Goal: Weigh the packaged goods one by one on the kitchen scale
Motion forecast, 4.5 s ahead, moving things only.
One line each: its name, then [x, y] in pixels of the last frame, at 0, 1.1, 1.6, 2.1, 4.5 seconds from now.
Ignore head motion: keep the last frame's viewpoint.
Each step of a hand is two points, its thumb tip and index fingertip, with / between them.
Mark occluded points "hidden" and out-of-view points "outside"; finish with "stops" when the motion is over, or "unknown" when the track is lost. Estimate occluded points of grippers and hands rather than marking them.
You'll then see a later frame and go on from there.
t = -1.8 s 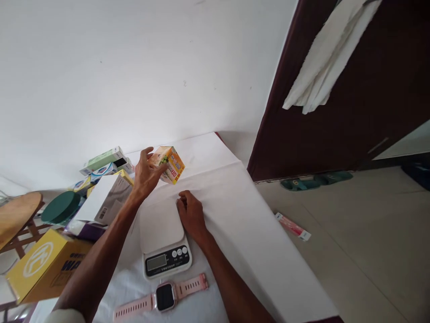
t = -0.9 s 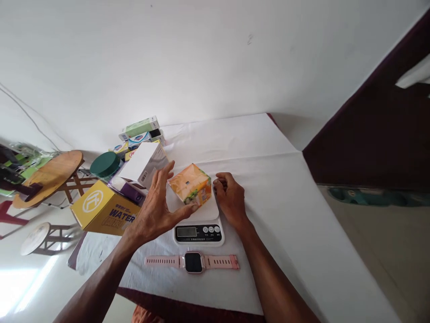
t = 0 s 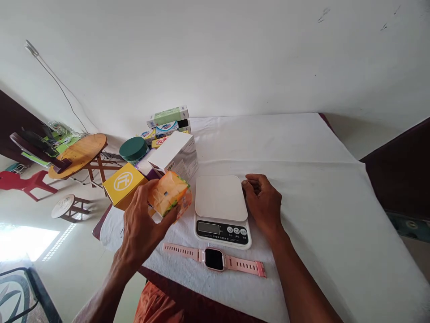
small orange packet: [170, 196] [167, 199] [166, 198] [184, 198] [224, 123]
left hand: [176, 203]/[160, 182] [189, 232]/[192, 232] [190, 237]/[193, 233] [179, 219]/[181, 218] [193, 201]/[200, 197]
right hand: [244, 181]/[244, 178] [229, 177]/[237, 171] [161, 209]/[165, 182] [170, 209]/[192, 174] [168, 177]/[193, 131]

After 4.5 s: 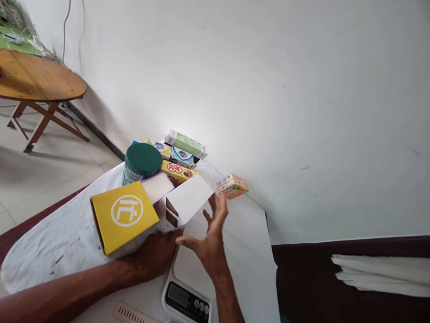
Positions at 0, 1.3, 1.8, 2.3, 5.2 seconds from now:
white carton: [186, 201] [223, 249] [226, 252] hidden [267, 202]
tall yellow carton: [125, 218] [125, 218] [125, 218] [125, 218] [234, 298]
right hand: [179, 228]/[223, 192] [207, 256]/[288, 254] [245, 278]/[272, 250] unknown

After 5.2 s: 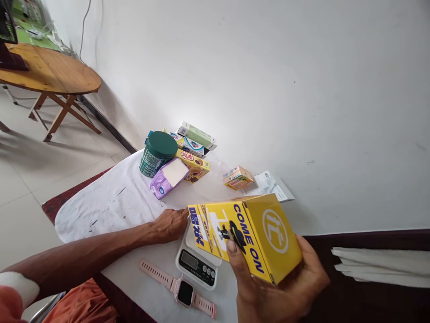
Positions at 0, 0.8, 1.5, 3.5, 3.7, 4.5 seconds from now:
tall yellow carton: [245, 238] [239, 236] [266, 214] [233, 162] stops
purple tissue pack: [169, 178] [169, 178] [169, 178] [189, 180] [225, 202] [223, 232]
right hand: [230, 239]/[294, 232] [225, 252]/[269, 244] [248, 221]/[272, 220] [183, 188]/[211, 170] [214, 209]/[248, 193] [211, 250]/[251, 233]

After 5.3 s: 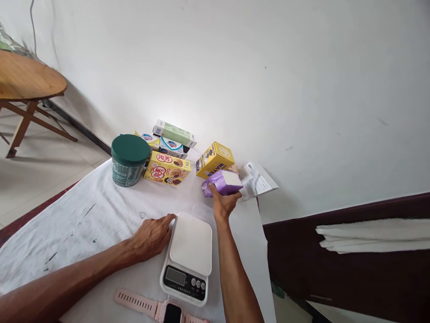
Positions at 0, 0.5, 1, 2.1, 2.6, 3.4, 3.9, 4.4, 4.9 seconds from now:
yellow snack box: [167, 169] [167, 169] [165, 170] [211, 241] [208, 240] [243, 195] stops
left hand: [168, 230]/[175, 221] [168, 231]/[175, 223] [167, 232]/[175, 223] [167, 229]/[174, 221] [168, 228]/[176, 220] [170, 227]/[179, 219] [169, 225]/[179, 210] [143, 169]/[112, 139] [154, 177]/[127, 152]
right hand: [211, 184]/[232, 186] [205, 183]/[232, 188] [164, 171]/[180, 154] [219, 258]/[231, 235] [217, 263]/[216, 244] [244, 203]/[253, 203] [225, 225]/[227, 224] [227, 230]/[224, 226] [217, 233]/[209, 229]

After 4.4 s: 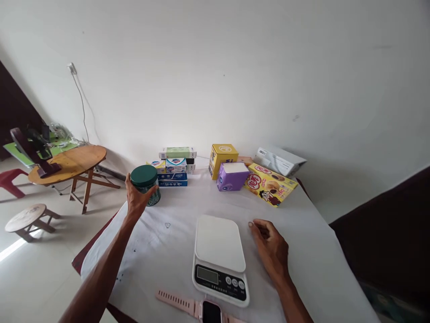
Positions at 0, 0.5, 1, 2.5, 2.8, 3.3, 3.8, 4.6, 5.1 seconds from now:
green lidded tub: [145, 184] [148, 184] [194, 215] [277, 192] stops
yellow and white soap box: [157, 166] [157, 166] [157, 166] [157, 166] [157, 166] [158, 164] [157, 168] [215, 233] [217, 234]
left hand: [157, 186]/[132, 173] [161, 189]/[140, 177] [211, 228]/[191, 200] [300, 199]/[275, 169] [285, 213]/[266, 176] [165, 176]/[159, 155] [162, 176]/[157, 166] [225, 255]/[214, 230] [220, 254]/[224, 219]
right hand: [250, 223]/[251, 223] [240, 229]/[233, 227] [248, 241]/[243, 235] [258, 242]/[252, 240] stops

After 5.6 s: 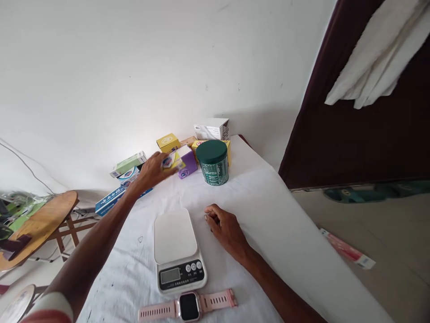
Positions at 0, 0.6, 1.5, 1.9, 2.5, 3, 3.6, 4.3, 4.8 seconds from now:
yellow and white soap box: [171, 161] [179, 151] stops
blue and white soap box: [128, 175] [128, 175] [134, 181] [170, 234] [169, 234] [178, 149] [175, 144] [174, 147] [174, 147]
blue toothpaste box: [112, 197] [112, 197] [112, 197] [112, 197] [112, 197] [112, 197] [112, 197] [119, 191] [119, 199]
left hand: [176, 170]/[170, 159] [176, 163]/[172, 150] [140, 189]/[131, 179] [174, 248]/[168, 226] [170, 248]/[168, 224] [182, 157]/[173, 145] [176, 154]/[167, 140] [121, 206]/[114, 193] [121, 214]/[114, 204]

